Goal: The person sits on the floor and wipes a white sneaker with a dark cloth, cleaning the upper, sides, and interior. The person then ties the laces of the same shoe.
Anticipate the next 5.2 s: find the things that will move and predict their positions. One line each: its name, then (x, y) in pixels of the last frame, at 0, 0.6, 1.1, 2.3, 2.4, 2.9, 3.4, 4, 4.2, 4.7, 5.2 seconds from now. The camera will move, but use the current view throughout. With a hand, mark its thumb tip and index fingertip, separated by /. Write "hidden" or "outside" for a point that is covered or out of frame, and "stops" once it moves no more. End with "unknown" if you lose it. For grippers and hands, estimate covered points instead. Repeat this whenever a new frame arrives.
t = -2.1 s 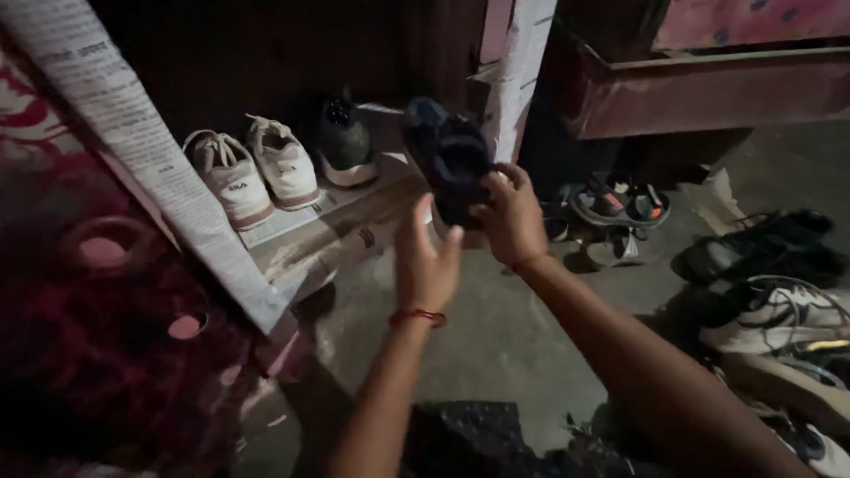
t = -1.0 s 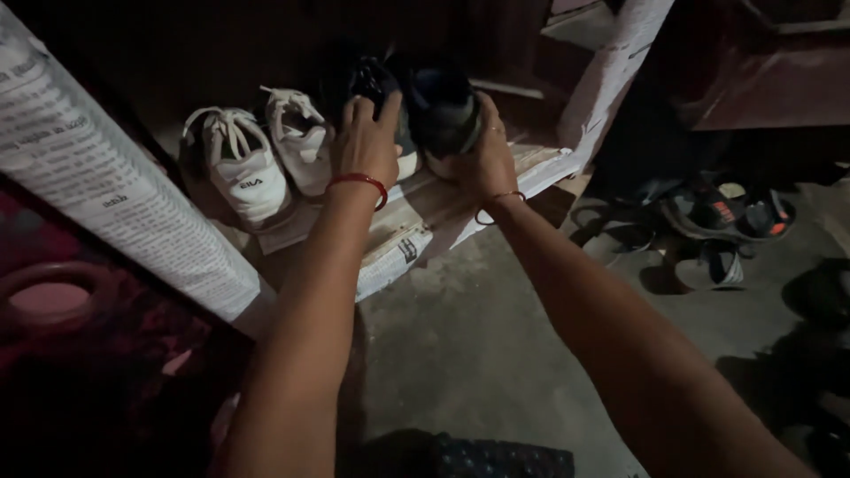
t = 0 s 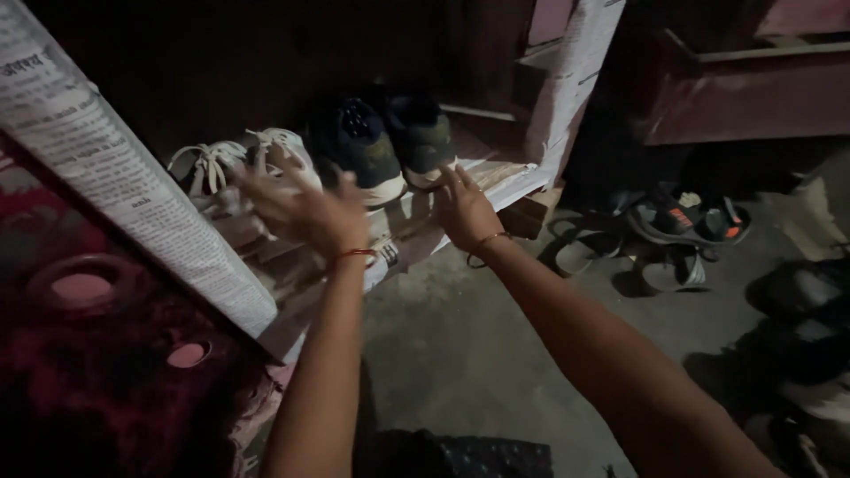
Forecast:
white sneaker with black lining: (817, 398) (817, 398) (817, 398) (817, 398) (817, 398) (817, 398) outside (845, 385) (742, 395) (748, 431) (748, 431)
left hand: (345, 176)/(269, 144) (306, 203)/(215, 206) (347, 213)/(297, 175) (770, 408)/(821, 363) (780, 409)/(840, 369) (800, 408)/(811, 366) outside (756, 411)/(764, 400) (693, 410)/(691, 386) outside outside
right hand: (440, 200)/(444, 167) (334, 235)/(321, 194) (377, 244)/(362, 199) (788, 383)/(798, 357) (803, 385)/(815, 364) (832, 413)/(846, 396) outside (844, 417)/(842, 400) (849, 420)/(844, 404) outside outside

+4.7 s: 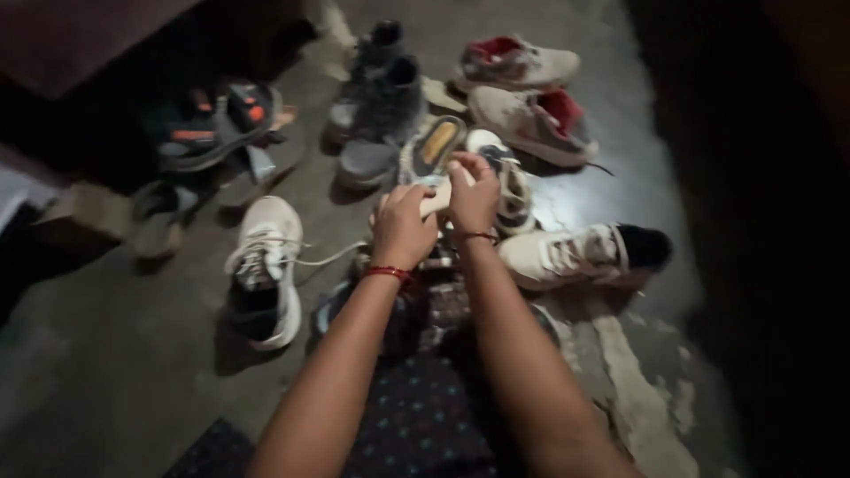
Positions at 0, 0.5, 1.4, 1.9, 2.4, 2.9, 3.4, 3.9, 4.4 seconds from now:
white sneaker with black lining: (263, 272) (263, 272) (263, 272) (263, 272) (268, 272) (182, 316) (202, 331) (224, 325) (233, 331)
white sneaker with black lining: (584, 256) (584, 256) (606, 251) (529, 173) (386, 163) (279, 203) (286, 242) (286, 242) (284, 235)
left hand: (435, 215)/(430, 196) (545, 214)/(549, 221) (484, 254)/(473, 240) (473, 247)/(472, 204) (313, 267)/(287, 247) (229, 321)/(223, 322) (274, 338)/(246, 317) (241, 326)/(232, 317) (236, 322)/(225, 311)
right hand: (455, 165)/(454, 158) (567, 210)/(608, 227) (600, 223)/(600, 218) (531, 184)/(525, 175) (395, 196)/(400, 201) (305, 194)/(304, 186) (326, 309)/(309, 299) (353, 312)/(333, 300) (277, 309)/(280, 260)

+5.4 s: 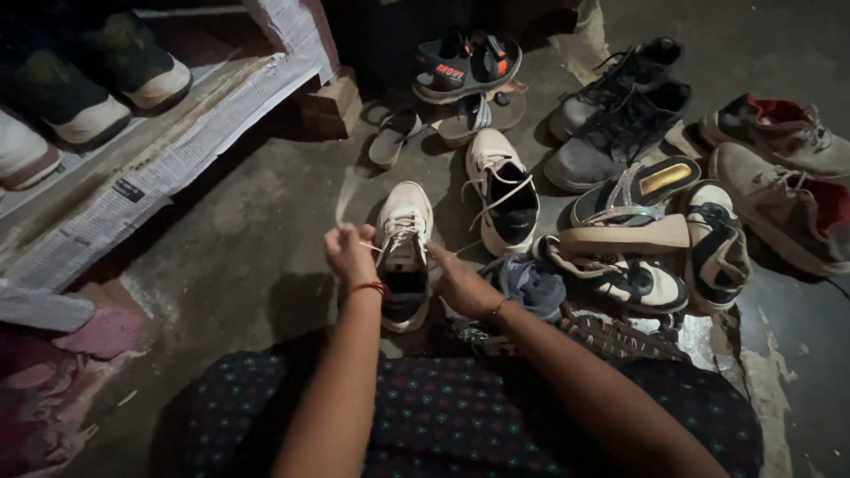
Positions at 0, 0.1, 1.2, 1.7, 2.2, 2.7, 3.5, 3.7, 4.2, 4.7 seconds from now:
dark blue-grey cloth: (526, 285) (526, 285) (519, 292) (512, 287) (512, 287) (512, 287) (485, 279) stops
left hand: (351, 223)/(347, 224) (339, 224)/(330, 229) (391, 246)/(387, 231) (398, 253)/(398, 248) (408, 253)/(407, 252) (397, 248)/(405, 245) (421, 256)/(405, 249) (403, 265)/(394, 247) (418, 248)/(400, 234) (419, 242)/(412, 239)
right hand: (438, 281)/(431, 243) (437, 282)/(431, 253) (494, 291)/(477, 270) (435, 302)/(414, 275) (426, 312)/(419, 289) (413, 314)/(417, 295) (489, 300)/(475, 265) (488, 298)/(479, 263) (473, 302)/(479, 258) (475, 292)/(474, 259)

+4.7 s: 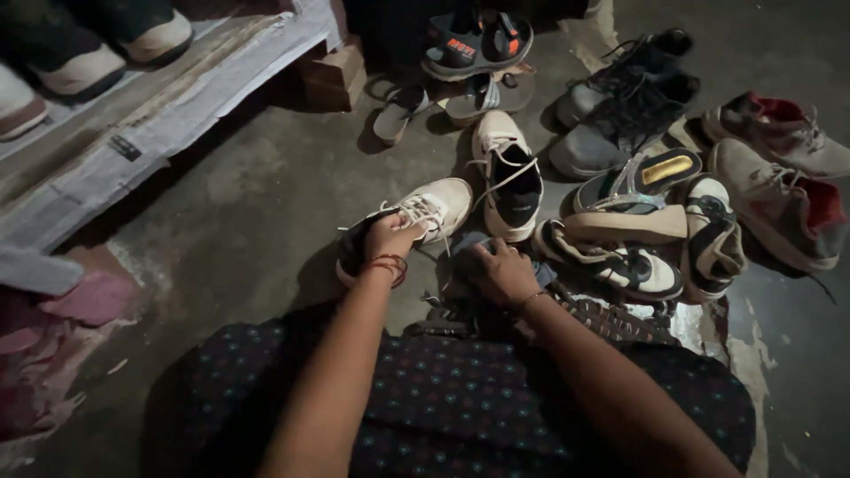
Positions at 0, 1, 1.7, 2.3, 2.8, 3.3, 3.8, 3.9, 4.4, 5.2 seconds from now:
white sneaker with black lining: (405, 228) (407, 251) (389, 243) (389, 242) (386, 231) (382, 232) (382, 241) (381, 242) (373, 240) (383, 230)
dark blue-grey cloth: (481, 263) (473, 245) (410, 179) (393, 175) (436, 254) (390, 166) (386, 174) (386, 171) (363, 166) (460, 259)
left hand: (420, 228)/(412, 225) (389, 245)/(404, 224) (389, 234)/(394, 217) (392, 225)/(392, 207) (386, 223)/(382, 203) (393, 225)/(389, 212) (387, 230)/(394, 228) (387, 228)/(394, 221) (390, 226)/(394, 231) (381, 223)/(383, 206)
right hand: (473, 279)/(473, 247) (473, 249)/(474, 221) (415, 196)/(423, 174) (401, 189)/(411, 174) (433, 253)/(432, 238) (397, 185)/(403, 159) (376, 205)/(369, 194) (382, 177)/(375, 168) (353, 215)/(355, 198) (450, 272)/(462, 253)

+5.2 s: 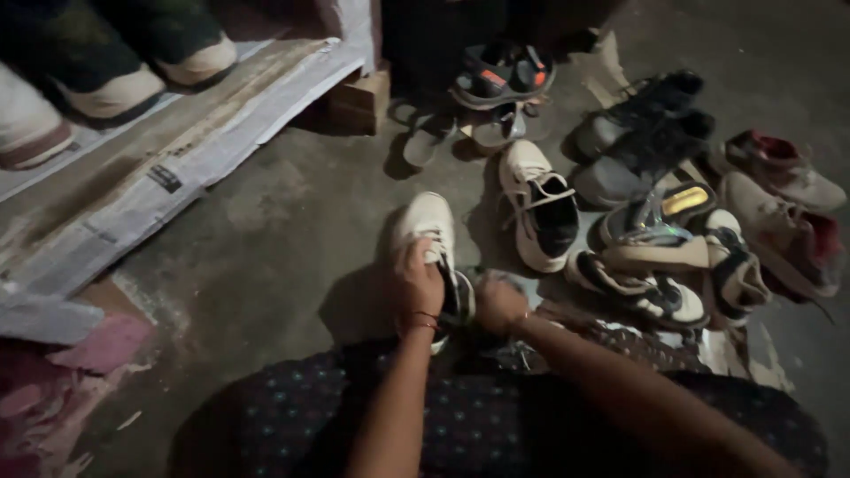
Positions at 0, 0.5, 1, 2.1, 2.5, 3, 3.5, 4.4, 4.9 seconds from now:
dark blue-grey cloth: (499, 292) (457, 220) (468, 219) (466, 314) (527, 256) (543, 291) (514, 289) (509, 293) (517, 300)
left hand: (427, 256)/(430, 239) (414, 258)/(420, 235) (413, 255)/(417, 237) (399, 253)/(402, 237) (391, 242)/(377, 243) (466, 265)/(461, 263) (479, 262)/(479, 258) (479, 280)/(473, 279) (476, 276)/(468, 276)
right hand: (478, 302)/(489, 282) (447, 242)/(451, 218) (464, 234)/(468, 205) (456, 320)/(462, 294) (521, 280)/(527, 258) (543, 283)/(549, 273) (497, 309)/(493, 272) (515, 307)/(515, 282) (510, 311)/(513, 287)

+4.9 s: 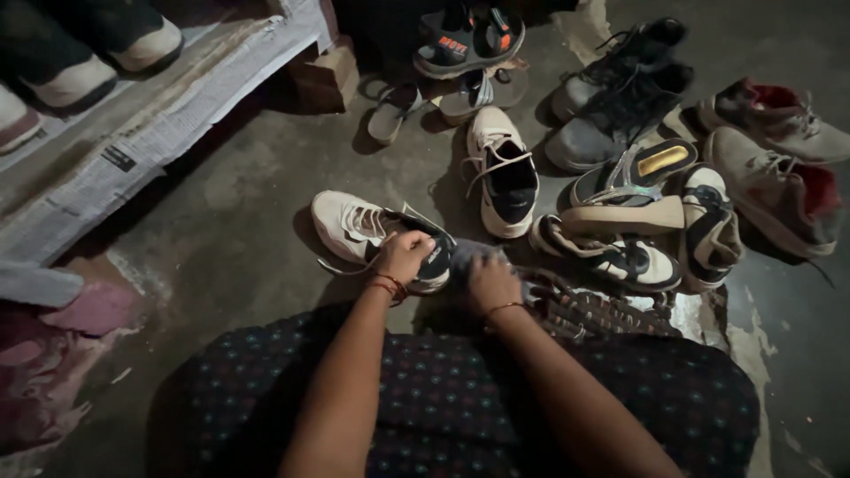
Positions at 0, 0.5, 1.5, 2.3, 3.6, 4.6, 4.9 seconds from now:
white sneaker with black lining: (381, 239) (376, 238) (374, 250) (375, 261) (376, 246) (441, 241) (446, 239)
dark blue-grey cloth: (478, 263) (477, 265) (476, 261) (465, 250) (448, 259) (478, 275) (475, 275)
left hand: (432, 241)/(428, 241) (439, 243)/(431, 237) (451, 242)/(440, 223) (444, 232)/(431, 240) (443, 267)/(433, 251) (426, 240)/(426, 239) (435, 239)/(436, 237)
right hand: (471, 273)/(474, 250) (462, 275)/(465, 249) (458, 264)/(460, 237) (465, 249)/(465, 233) (458, 244)/(458, 231) (486, 254)/(489, 240) (485, 255)/(489, 240)

